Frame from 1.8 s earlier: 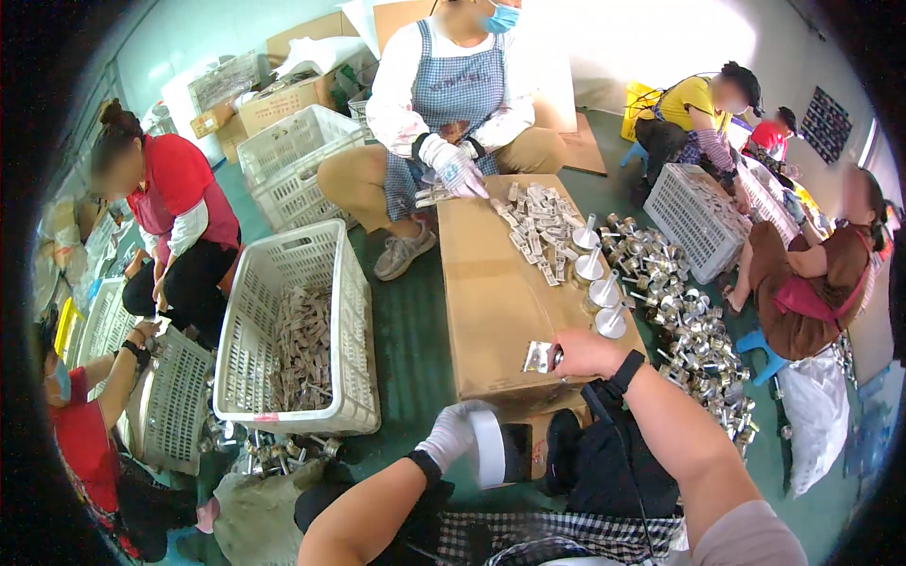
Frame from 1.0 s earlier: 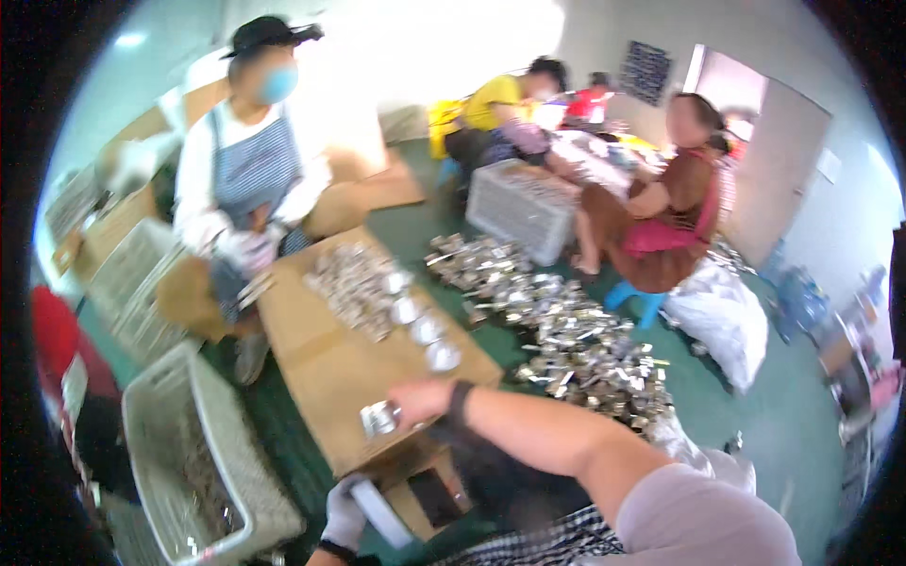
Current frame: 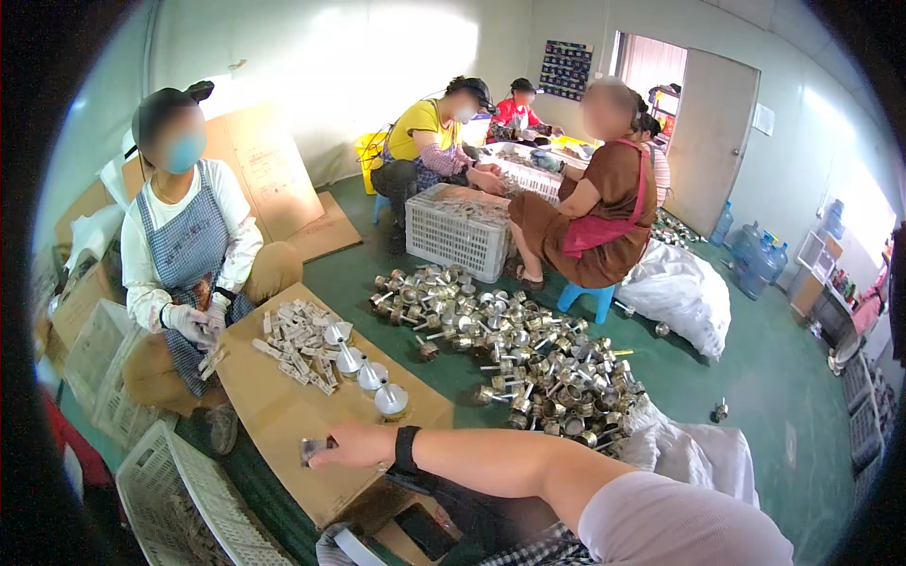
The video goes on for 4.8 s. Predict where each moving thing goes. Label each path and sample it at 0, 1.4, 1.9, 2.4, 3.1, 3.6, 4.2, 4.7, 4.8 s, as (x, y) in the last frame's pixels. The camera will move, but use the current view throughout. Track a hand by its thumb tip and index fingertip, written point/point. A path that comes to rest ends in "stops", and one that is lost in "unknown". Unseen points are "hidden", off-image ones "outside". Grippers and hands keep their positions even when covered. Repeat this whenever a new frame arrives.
white tape roll: (354, 549) (356, 561) (356, 562) (367, 552) (371, 558) outside stops
metal bracket with serrated plate: (317, 450) (312, 451) (320, 455) (336, 448) (335, 455) (321, 470) (326, 466) stops
left hand: (326, 550)/(332, 544) (321, 547)/(331, 543) (320, 535)/(326, 535) (348, 542)/(351, 531) (336, 534)/(343, 528) (326, 545)/(331, 539) stops
right hand: (309, 475)/(312, 459) (333, 469)/(329, 457) (346, 468)/(337, 462) (361, 468)/(349, 454) (364, 478)/(353, 460) (353, 489)/(340, 474) stops

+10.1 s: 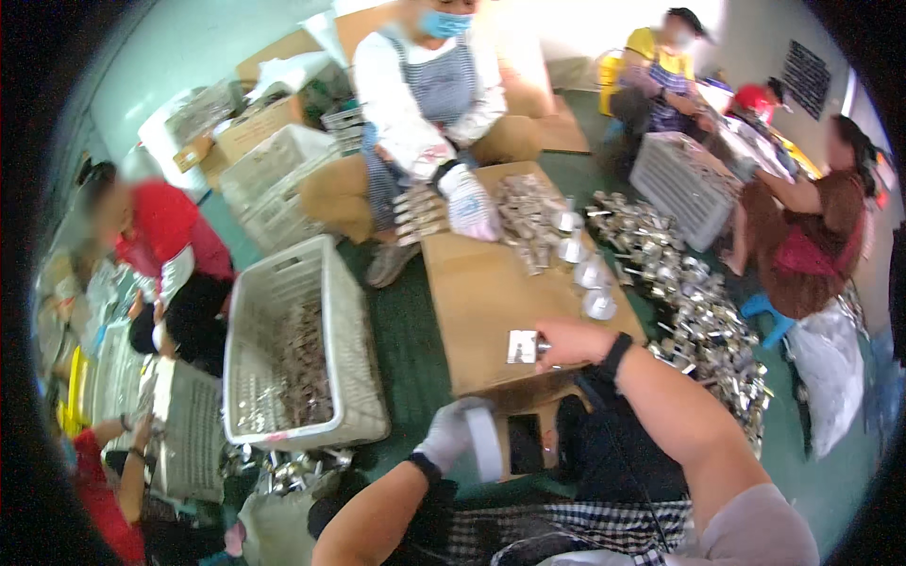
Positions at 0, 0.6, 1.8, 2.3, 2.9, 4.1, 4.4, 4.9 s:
metal bracket with serrated plate: (528, 347) (548, 340) (539, 346) (538, 348) (602, 265) (541, 334) (544, 337) (531, 360)
left hand: (482, 416)/(486, 408) (493, 399)/(501, 397) (483, 405)/(494, 403) (482, 405)/(493, 402) (478, 406)/(491, 402) (473, 403)/(481, 401) (477, 401)/(485, 400) (481, 399)/(489, 396)
right hand: (545, 373)/(537, 350) (558, 371)/(552, 342) (552, 373)/(552, 353) (552, 375)/(552, 353) (590, 293)/(593, 277) (555, 359)/(546, 333) (557, 358)/(546, 336) (522, 393)/(534, 374)

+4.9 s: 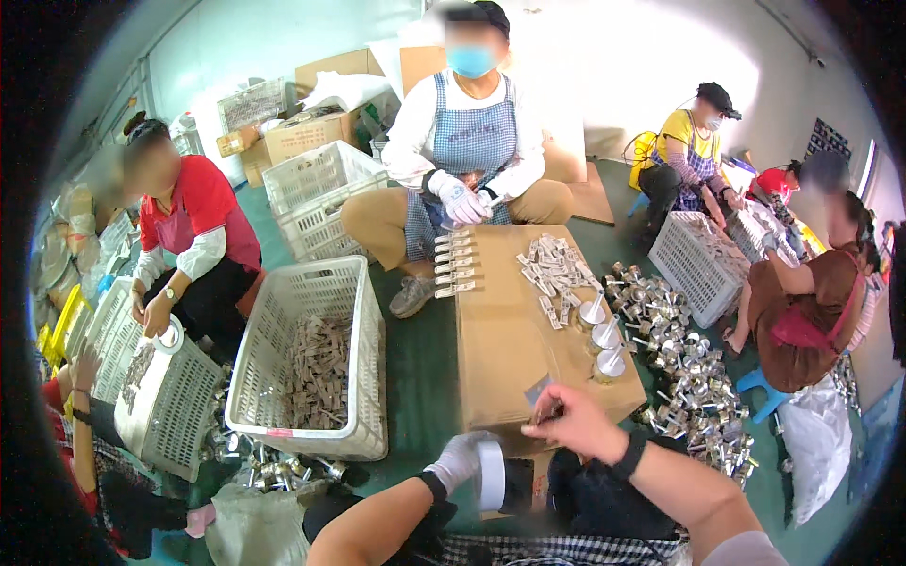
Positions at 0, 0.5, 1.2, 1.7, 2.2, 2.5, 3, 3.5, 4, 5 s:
white tape roll: (490, 475) (491, 473) (477, 467) (474, 470) (480, 467) (500, 471) (506, 465) (493, 465) (482, 461) (484, 467)
metal bracket with serrated plate: (542, 403) (516, 456) (501, 470) (494, 475) (495, 472) (506, 475) (516, 467) (504, 473) (502, 468) (589, 391)
left hand: (482, 438)/(490, 437) (489, 451)/(498, 445) (479, 443)/(494, 446) (475, 445)/(490, 449) (483, 449)/(495, 452) (509, 453)/(509, 440) (515, 452)/(517, 438) (498, 454)/(504, 445) (480, 440)/(494, 437) (492, 444)/(498, 440)
right hand: (530, 431)/(543, 416) (504, 481)/(510, 461) (496, 499)/(497, 473) (493, 504)/(491, 481) (495, 500)/(493, 475) (501, 500)/(502, 476) (506, 491)/(509, 469) (504, 499)/(503, 473) (497, 498)/(498, 473) (591, 412)/(583, 394)

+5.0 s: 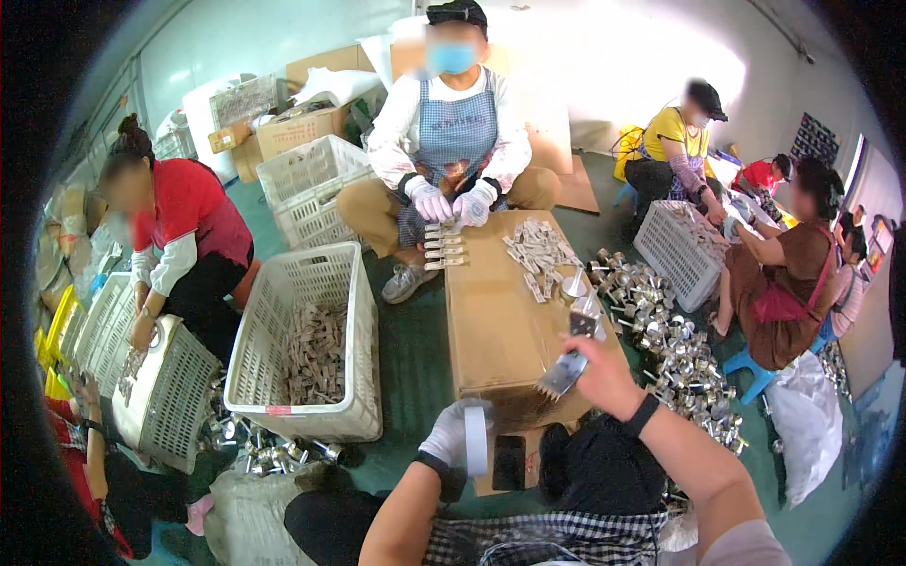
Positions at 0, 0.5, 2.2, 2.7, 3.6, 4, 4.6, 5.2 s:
metal bracket with serrated plate: (572, 357) (584, 341) (504, 431) (497, 438) (499, 436) (500, 445) (496, 466) (556, 369)
right hand: (575, 377)/(567, 359) (584, 357)/(583, 349) (477, 452)/(494, 426) (475, 463)/(491, 438) (474, 463)/(490, 438) (474, 471)/(495, 448) (471, 489)/(488, 474) (536, 401)/(555, 378)

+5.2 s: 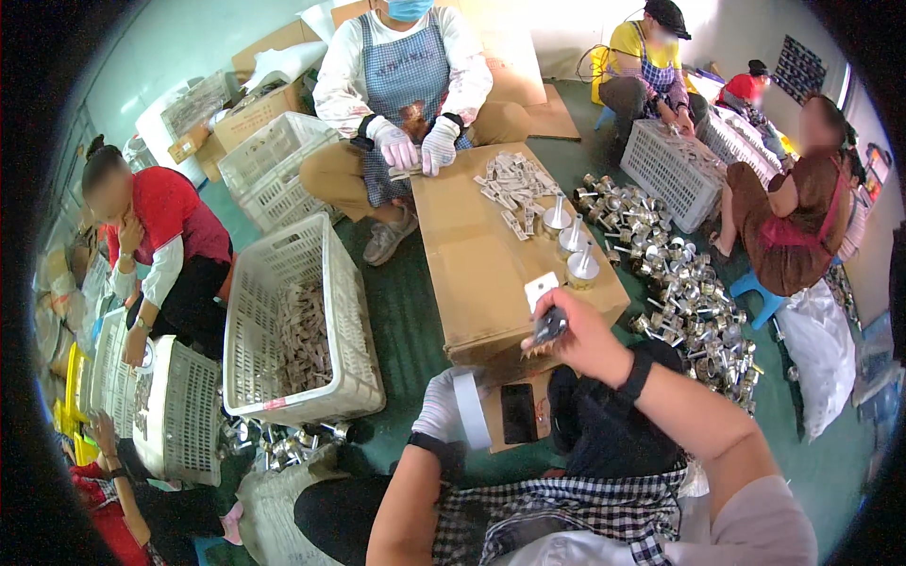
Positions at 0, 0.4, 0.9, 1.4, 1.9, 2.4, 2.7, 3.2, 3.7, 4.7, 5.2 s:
white tape roll: (471, 409) (467, 413) (469, 413) (468, 413) (468, 413) (469, 413) (469, 412) (474, 409) (480, 406) (484, 396) (507, 398)
metal bracket with serrated plate: (546, 314) (536, 310) (536, 324) (535, 328) (536, 330) (536, 331) (535, 332) (524, 356) (499, 389) (544, 351) (491, 328)
left hand: (468, 378)/(475, 375) (486, 397)/(478, 381) (486, 399)/(481, 384) (486, 398)/(480, 383) (486, 400)/(480, 384) (487, 399)/(480, 383) (486, 399)/(479, 383) (483, 387)/(481, 377) (471, 377)/(483, 372) (475, 368)/(486, 359) (501, 379)/(501, 363)
right hand: (528, 352)/(547, 324) (527, 340)/(541, 311) (537, 347)/(544, 320) (538, 351)/(544, 328) (538, 354)/(544, 331) (540, 354)/(543, 332) (538, 356)/(542, 333) (529, 378)/(519, 363) (473, 425)/(491, 386) (515, 390)/(536, 368) (484, 331)/(494, 341)

